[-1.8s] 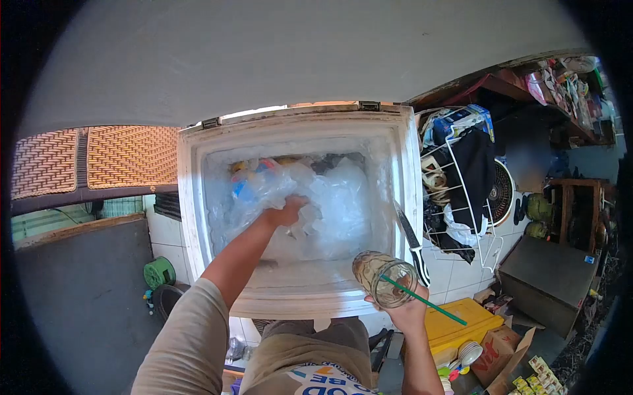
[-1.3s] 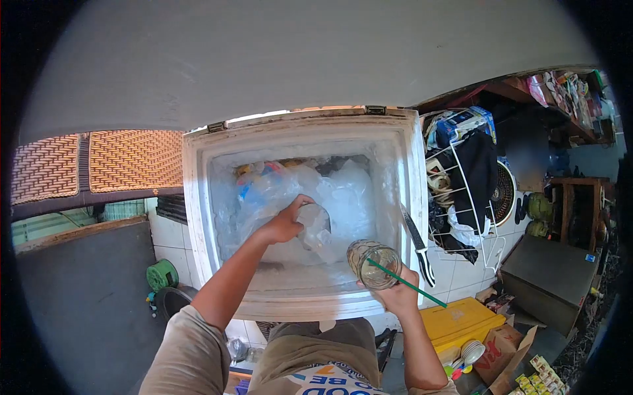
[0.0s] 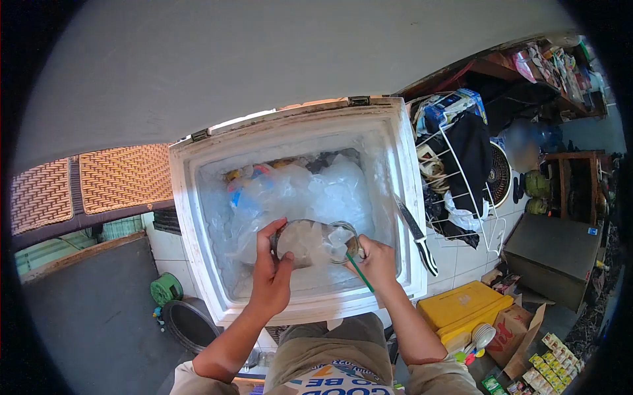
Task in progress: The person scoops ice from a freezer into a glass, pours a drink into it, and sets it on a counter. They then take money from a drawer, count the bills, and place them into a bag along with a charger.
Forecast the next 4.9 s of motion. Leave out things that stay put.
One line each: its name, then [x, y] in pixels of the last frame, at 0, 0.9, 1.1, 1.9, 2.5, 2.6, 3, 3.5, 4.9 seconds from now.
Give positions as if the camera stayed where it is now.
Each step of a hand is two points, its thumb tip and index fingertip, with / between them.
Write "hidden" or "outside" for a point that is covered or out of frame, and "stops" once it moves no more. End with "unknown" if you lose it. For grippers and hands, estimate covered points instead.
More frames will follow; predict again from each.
glass mug of light brown drink with green straw: [343, 243] [339, 245] [335, 256] [373, 282] [369, 281] [369, 279] [369, 267] [350, 248] [375, 284]
metal ice scoop: [305, 243] [312, 251] [310, 257] [311, 194] [315, 222] [315, 223] [315, 226] [326, 240] [320, 200]
left hand: [291, 260]/[283, 221] [290, 257]/[292, 234] [290, 257]/[292, 230] [305, 191]/[315, 185] [313, 215]/[320, 213] [313, 215]/[321, 213] [315, 212]/[322, 211] [307, 231]/[316, 218] [311, 201]/[319, 195]
right hand: [344, 260]/[359, 250] [340, 261]/[354, 251] [342, 273]/[353, 262] [374, 297]/[388, 287] [373, 294]/[385, 284] [371, 292]/[383, 283] [367, 281]/[379, 272] [348, 263]/[363, 255] [374, 298]/[387, 290]

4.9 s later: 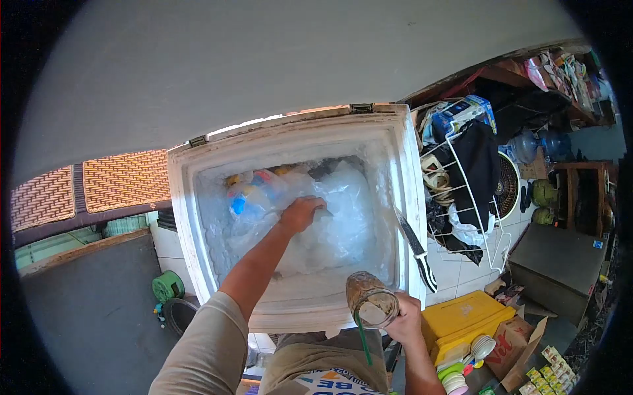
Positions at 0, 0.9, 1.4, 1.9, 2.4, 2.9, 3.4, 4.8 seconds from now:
glass mug of light brown drink with green straw: [371, 299] [366, 289] [344, 264] [332, 253] [322, 247] [328, 248] [331, 254] [376, 263]
metal ice scoop: [320, 208] [318, 217] [298, 251] [292, 257] [274, 257] [297, 242] [341, 240] [438, 267]
left hand: [312, 208]/[320, 203] [319, 206]/[326, 208] [274, 236]/[300, 222] [272, 248]/[284, 228] [253, 237]/[268, 224] [274, 233]/[297, 215] [306, 229]/[346, 211] [365, 262]/[416, 252]
right hand: [369, 313]/[383, 306] [362, 301]/[372, 289] [343, 278]/[356, 268] [332, 270]/[344, 260] [330, 262]/[340, 253] [332, 260]/[343, 248] [334, 264]/[349, 250] [358, 272]/[379, 260]

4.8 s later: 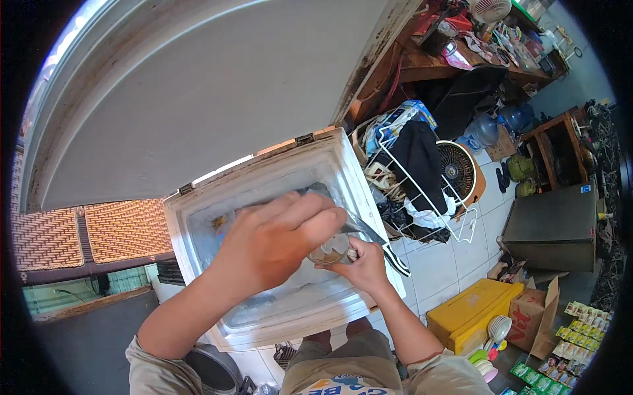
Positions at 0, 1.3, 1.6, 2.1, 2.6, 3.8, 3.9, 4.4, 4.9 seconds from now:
glass mug of light brown drink with green straw: [331, 251] [510, 137] [508, 72] [474, 42] stops
glass mug of dark brown drink with green straw: hidden [438, 37] [438, 37] [438, 37] [438, 37] [440, 241] [433, 245] [420, 259] [378, 261]
metal ice scoop: [354, 226] [263, 249] [273, 250] [264, 269] [264, 267] [309, 222] [309, 231] [306, 244] [297, 240]
left hand: [299, 233]/[330, 217] [238, 243]/[237, 242] [253, 249]/[243, 250] [247, 271]/[237, 272] [243, 274]/[230, 274] [304, 223]/[313, 220] [306, 226]/[315, 225] [311, 237]/[316, 234] [298, 226]/[305, 224]
right hand: [322, 264]/[338, 252] [499, 156]/[503, 141] [502, 81]/[503, 72] [470, 41]/[476, 44] [456, 47]/[461, 50] [439, 264]/[450, 251] [431, 268]/[443, 254] [410, 287]/[430, 264] [372, 286]/[383, 281]

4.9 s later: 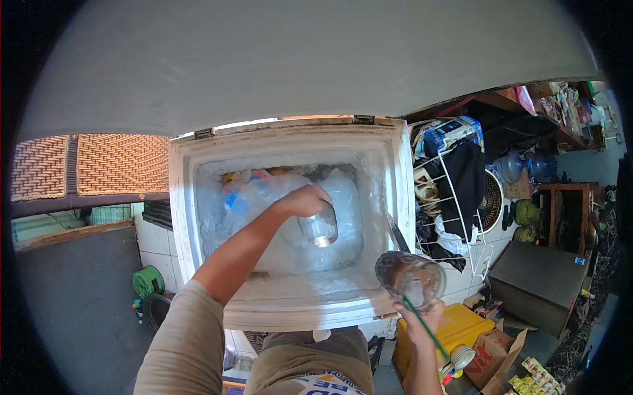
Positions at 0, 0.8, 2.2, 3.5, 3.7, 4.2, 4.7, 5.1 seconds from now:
glass mug of dark brown drink with green straw: [409, 279] [331, 265] [377, 302] [534, 258] [539, 242] [542, 217] [538, 206] [541, 201]
metal ice scoop: [318, 225] [298, 264] [302, 227] [317, 221] stops
knife with black and white handle: [399, 237] [399, 237] [399, 237] [517, 198] [541, 124] [494, 60] [504, 70] [504, 70]
white freezer lid: [287, 61] [287, 61] [287, 61] [287, 61] [287, 61] [287, 61] [287, 61] [217, 38]
left hand: [321, 209]/[328, 208] [272, 254]/[291, 237] [298, 226]/[299, 215] [522, 210]/[526, 195] [541, 137]/[543, 127] [503, 74]/[503, 65] [547, 117]/[553, 109] unknown
right hand: [396, 303]/[408, 301] [328, 284]/[340, 281] [372, 319]/[394, 323] [525, 276]/[529, 270] [533, 258]/[535, 249] [538, 234]/[542, 225] [535, 223]/[539, 217] [540, 221]/[541, 209]

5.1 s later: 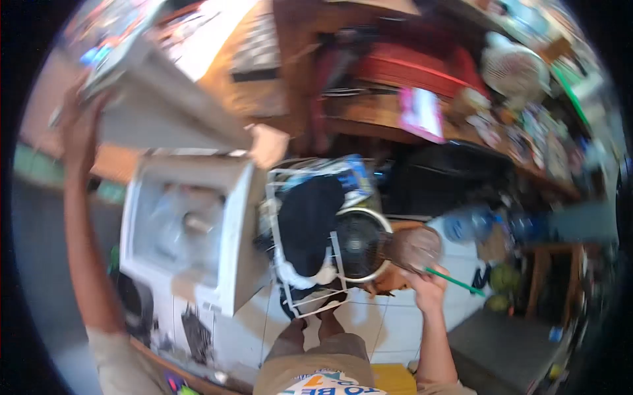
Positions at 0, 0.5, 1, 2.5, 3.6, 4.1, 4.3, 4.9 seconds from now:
glass mug of dark brown drink with green straw: [412, 249] [422, 131] [397, 90] hidden hidden hidden hidden hidden
white freezer lid: [158, 99] [163, 216] [171, 225] hidden hidden hidden hidden hidden
wooden drawer: hidden hidden hidden [572, 209] [556, 213] stops
folded blue banknote: hidden hidden hidden hidden [555, 239] [567, 214] [566, 224] [565, 227]
brown patterned money pouch: hidden hidden hidden hidden [583, 208] [583, 208] [571, 210] [567, 212]
left hand: [97, 93]/[88, 74] [157, 300]/[143, 278] [202, 317]/[180, 277] [540, 260]/[537, 261] [557, 218]/[558, 216] [566, 216]/[565, 212] [554, 224]/[553, 218] [549, 225]/[548, 222]
right hand: [402, 275]/[410, 260] [410, 149]/[435, 172] [387, 101]/[409, 121] [547, 253]/[548, 253] [555, 236]/[555, 233] [568, 215]/[566, 213] [566, 223]/[566, 223] [563, 224]/[563, 224]

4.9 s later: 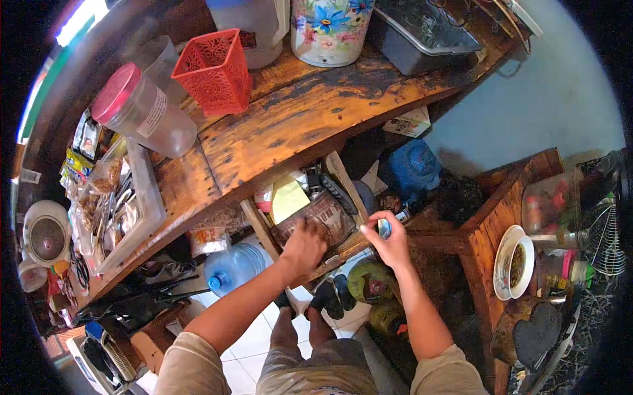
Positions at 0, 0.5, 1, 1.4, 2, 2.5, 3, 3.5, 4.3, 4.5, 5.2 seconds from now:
folded blue banknote: [383, 228] [381, 230] [369, 240] [364, 241] [340, 241] hidden hidden hidden [348, 222] [334, 228] hidden
brown patterned money pouch: [316, 221] [312, 220] [336, 243] [334, 246] [316, 224] [308, 222] [313, 219] [311, 222] [308, 220] [306, 221] [282, 208]
tan banknotes: hidden hidden hidden hidden hidden hidden [322, 216] [312, 221] [300, 212] [300, 210] [313, 246]
left hand: [313, 253]/[312, 243] [308, 251]/[310, 236] [332, 239]/[331, 225] [322, 240]/[325, 232] [300, 240]/[299, 238] [265, 219]/[263, 216] [310, 228]/[293, 216] [293, 215]/[289, 210] [303, 226]/[291, 216] [292, 220]/[288, 215] [290, 245]/[298, 246]
right hand: [365, 228]/[372, 221] [369, 230]/[371, 217] [351, 240]/[354, 230] [346, 242]/[344, 232] [326, 234]/[336, 235] [342, 236]/[342, 244] [334, 230]/[334, 240] [335, 227]/[338, 238] [345, 223]/[342, 211] [325, 230]/[331, 210] [325, 245]/[307, 230]

